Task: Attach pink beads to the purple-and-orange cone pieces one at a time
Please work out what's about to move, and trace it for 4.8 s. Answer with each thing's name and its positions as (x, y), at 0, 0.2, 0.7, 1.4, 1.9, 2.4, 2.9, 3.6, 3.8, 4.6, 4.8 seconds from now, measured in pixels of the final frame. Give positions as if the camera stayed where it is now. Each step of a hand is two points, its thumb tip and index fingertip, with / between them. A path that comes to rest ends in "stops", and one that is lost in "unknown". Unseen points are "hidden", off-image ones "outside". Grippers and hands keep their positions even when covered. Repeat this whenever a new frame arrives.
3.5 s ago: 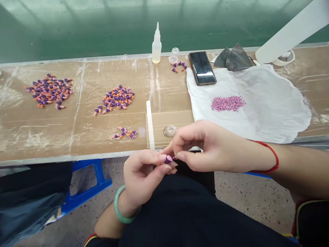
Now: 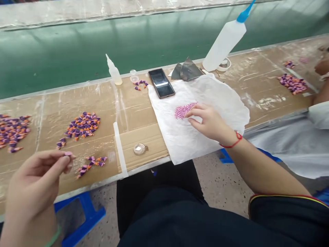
purple-and-orange cone piece: (68, 155) (86, 175) (126, 188) (139, 182) (148, 173) (157, 164) (144, 167) (125, 172) (125, 172) (122, 178) (124, 178)
tiny pink bead: hidden hidden hidden hidden hidden (160, 158) (152, 159) hidden hidden (128, 174) (130, 175)
left hand: (69, 155)/(65, 155) (87, 171)/(85, 174) (122, 184)/(122, 190) (137, 177)/(140, 184) (161, 153)/(166, 157) (156, 160)/(157, 168) (145, 164)/(144, 168) (129, 175)/(128, 173) (129, 175)/(127, 173) (126, 183)/(119, 178) (128, 184)/(122, 179)
right hand: (189, 118)/(185, 120) (182, 119)/(181, 122) (179, 118)/(179, 121) (178, 119)/(179, 123) (168, 148)/(168, 156) (164, 155)/(167, 160) (156, 157)/(160, 163) (142, 147)/(146, 149) (142, 147)/(146, 149) (125, 178)/(133, 178) (129, 179)/(135, 181)

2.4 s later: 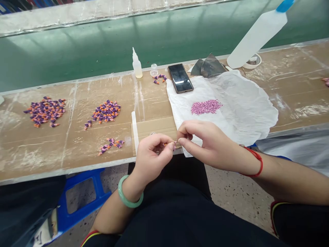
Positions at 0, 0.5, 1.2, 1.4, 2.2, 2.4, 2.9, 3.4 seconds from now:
purple-and-orange cone piece: (173, 148) (161, 148) (141, 154) (141, 154) (142, 153) stops
tiny pink bead: (176, 142) (169, 143) hidden hidden (148, 151) (149, 151) hidden hidden
left hand: (173, 144)/(173, 151) (162, 145)/(160, 150) (144, 156)/(143, 155) (144, 156)/(142, 155) (146, 158)/(141, 152) (147, 159)/(142, 153) stops
right hand: (180, 140)/(183, 145) (173, 141)/(177, 147) (157, 135)/(161, 136) (157, 134)/(162, 136) (145, 153)/(152, 155) (148, 154)/(153, 157) (150, 155)/(151, 161) (152, 154)/(155, 161)

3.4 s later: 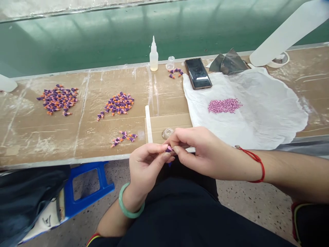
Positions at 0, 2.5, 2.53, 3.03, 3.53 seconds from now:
right hand: (175, 149)/(181, 156) (231, 97)/(211, 97) (230, 97)/(210, 97) (221, 97)/(210, 99) (209, 104)/(211, 96)

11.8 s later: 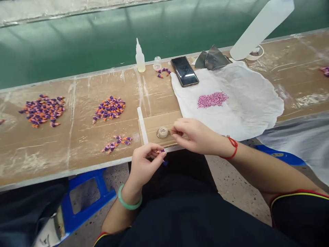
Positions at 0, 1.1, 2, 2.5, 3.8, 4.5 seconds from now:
purple-and-orange cone piece: (161, 151) (156, 145) (157, 145) (175, 161) (184, 158) (186, 160)
tiny pink bead: hidden hidden (169, 136) (181, 160) (188, 157) (189, 159)
left hand: (165, 152)/(164, 153) (158, 146)/(158, 146) (160, 146)/(158, 146) (179, 165)/(174, 162) (186, 161)/(181, 159) (191, 166)/(184, 162)
right hand: (175, 135)/(179, 139) (170, 129)/(171, 132) (167, 136)/(173, 140) (180, 159)/(187, 165) (193, 156)/(197, 164) (195, 160)/(203, 168)

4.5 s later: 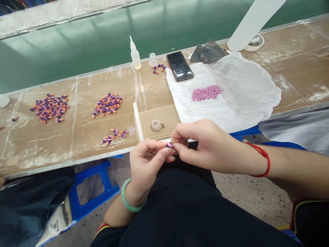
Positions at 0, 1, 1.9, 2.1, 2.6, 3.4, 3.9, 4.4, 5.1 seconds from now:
purple-and-orange cone piece: hidden hidden (112, 105) (127, 119) (159, 145) (186, 132) (183, 130) (178, 135) (171, 137)
tiny pink bead: hidden hidden hidden hidden hidden (186, 115) (182, 121) (180, 129) (174, 132)
left hand: (173, 150)/(168, 148) (106, 121)/(103, 121) (121, 103)/(123, 110) (136, 116)/(135, 122) (157, 140)/(157, 148) (188, 124)/(186, 118) (186, 123)/(183, 129) (181, 130)/(178, 136) (173, 133)/(170, 138)
right hand: (178, 146)/(185, 153) (188, 117)/(189, 124) (215, 102)/(214, 105) (198, 101)/(198, 103) (192, 99)/(193, 103) (187, 114)/(191, 117) (183, 122)/(185, 126) (183, 128)/(186, 133) (177, 131)/(179, 136)

